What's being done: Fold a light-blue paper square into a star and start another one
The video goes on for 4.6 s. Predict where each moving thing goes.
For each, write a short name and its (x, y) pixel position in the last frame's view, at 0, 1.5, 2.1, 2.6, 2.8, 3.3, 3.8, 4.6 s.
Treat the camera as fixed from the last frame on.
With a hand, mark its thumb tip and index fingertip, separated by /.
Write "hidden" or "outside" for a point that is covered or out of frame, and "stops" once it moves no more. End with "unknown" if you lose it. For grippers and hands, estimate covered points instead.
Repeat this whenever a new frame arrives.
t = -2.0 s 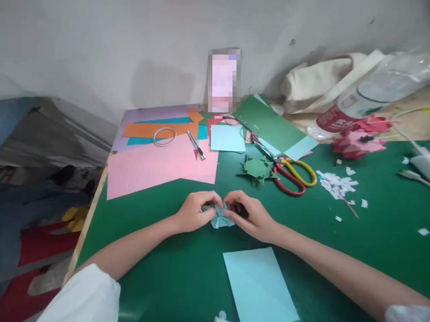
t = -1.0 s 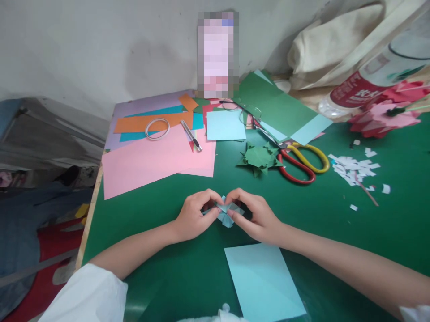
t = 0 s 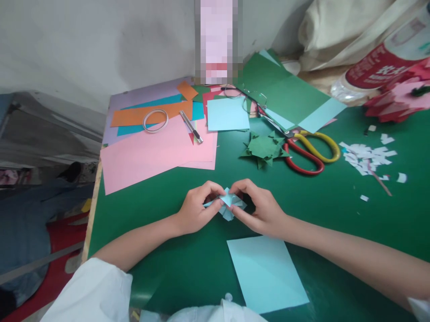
left hand: (222, 200)/(222, 196) (230, 204)/(230, 195) (232, 206)/(224, 200) (231, 200)/(228, 200) (231, 202)/(225, 205) (229, 201)/(223, 206) (230, 202)/(224, 205) (226, 198)/(220, 202)

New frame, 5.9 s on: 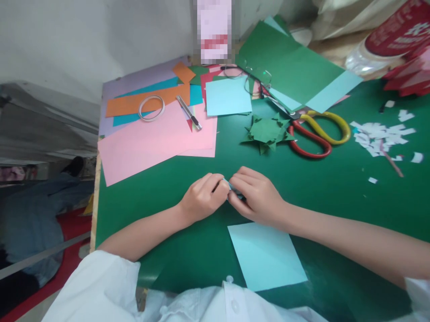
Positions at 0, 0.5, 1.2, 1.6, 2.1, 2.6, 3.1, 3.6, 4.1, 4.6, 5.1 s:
light-blue folded paper star: (229, 188) (229, 193) (229, 193) (228, 194) (227, 198) stops
left hand: (222, 183)/(225, 191) (220, 186)/(222, 190) (224, 188)/(223, 187) (225, 189)/(222, 190) (223, 190)/(218, 190) (224, 189)/(215, 188) (225, 190)/(217, 185) (221, 191)/(222, 191) (223, 191)/(222, 190) (225, 187)/(225, 191) (221, 186)/(221, 189)
right hand: (229, 186)/(237, 197) (227, 193)/(229, 192) (226, 191)/(234, 197) (226, 193)/(234, 197) (225, 196)/(235, 200) (226, 195)/(236, 200) (226, 196)/(238, 201) (226, 196)/(235, 201) (226, 196)/(234, 201) (228, 197)/(239, 202) (228, 193)/(238, 200)

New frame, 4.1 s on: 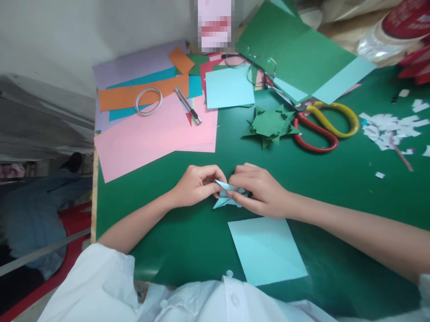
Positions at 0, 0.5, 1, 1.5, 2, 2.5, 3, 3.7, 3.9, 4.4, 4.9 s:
left hand: (224, 187)/(223, 186) (226, 183)/(225, 187) (222, 182)/(221, 184) (221, 181)/(221, 184) (222, 181)/(222, 184) (232, 188)/(225, 189) (228, 185)/(224, 190) (227, 182)/(220, 185) (227, 180)/(221, 184) (224, 175)/(221, 184) (218, 178)/(214, 185)

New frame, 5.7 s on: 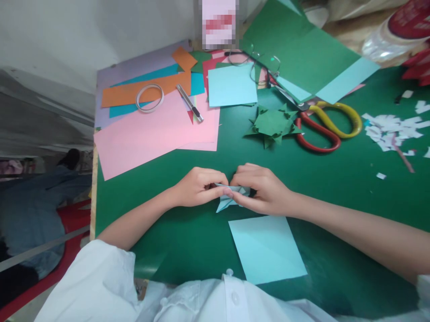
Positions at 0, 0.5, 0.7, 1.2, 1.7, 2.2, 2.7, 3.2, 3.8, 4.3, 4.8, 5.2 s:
light-blue folded paper star: (230, 195) (228, 181) (227, 182) (228, 182) (230, 178) (230, 178) (232, 178) (229, 183) (231, 187) stops
left hand: (233, 191)/(224, 194) (231, 186)/(221, 180) (229, 185)/(225, 184) (231, 183)/(225, 184) (225, 175)/(232, 175) (221, 171)/(233, 168) (225, 177)/(233, 176) (224, 185)/(230, 168) (232, 187)/(222, 182) (227, 185)/(220, 172) (228, 183)/(225, 174) (230, 183)/(227, 175)
right hand: (227, 192)/(234, 196) (233, 179)/(239, 186) (232, 181)/(239, 187) (234, 177)/(241, 168) (236, 173)/(241, 167) (237, 171)/(238, 169) (239, 171)/(240, 171) (238, 174)/(236, 176) (236, 176)/(235, 180) (235, 179)/(235, 181) (233, 179)/(229, 174) (233, 180)/(230, 178)

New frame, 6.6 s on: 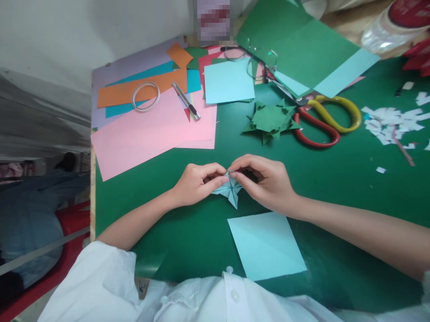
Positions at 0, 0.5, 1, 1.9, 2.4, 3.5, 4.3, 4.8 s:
light-blue folded paper star: (230, 188) (229, 188) (228, 186) (227, 191) (228, 188) (231, 183) (229, 180) (229, 179)
left hand: (229, 179)/(225, 181) (226, 179)/(222, 183) (227, 177)/(219, 182) (227, 182)/(215, 188) (223, 179)/(218, 188) (221, 174)/(221, 177) (218, 175)/(220, 181) (219, 174)/(217, 177)
right hand: (232, 171)/(230, 173) (231, 172)/(229, 173) (229, 176)/(233, 181) (226, 185)/(233, 189) (226, 184)/(234, 189) (230, 179)/(230, 179) (231, 176)/(232, 175) (230, 175)/(229, 177)

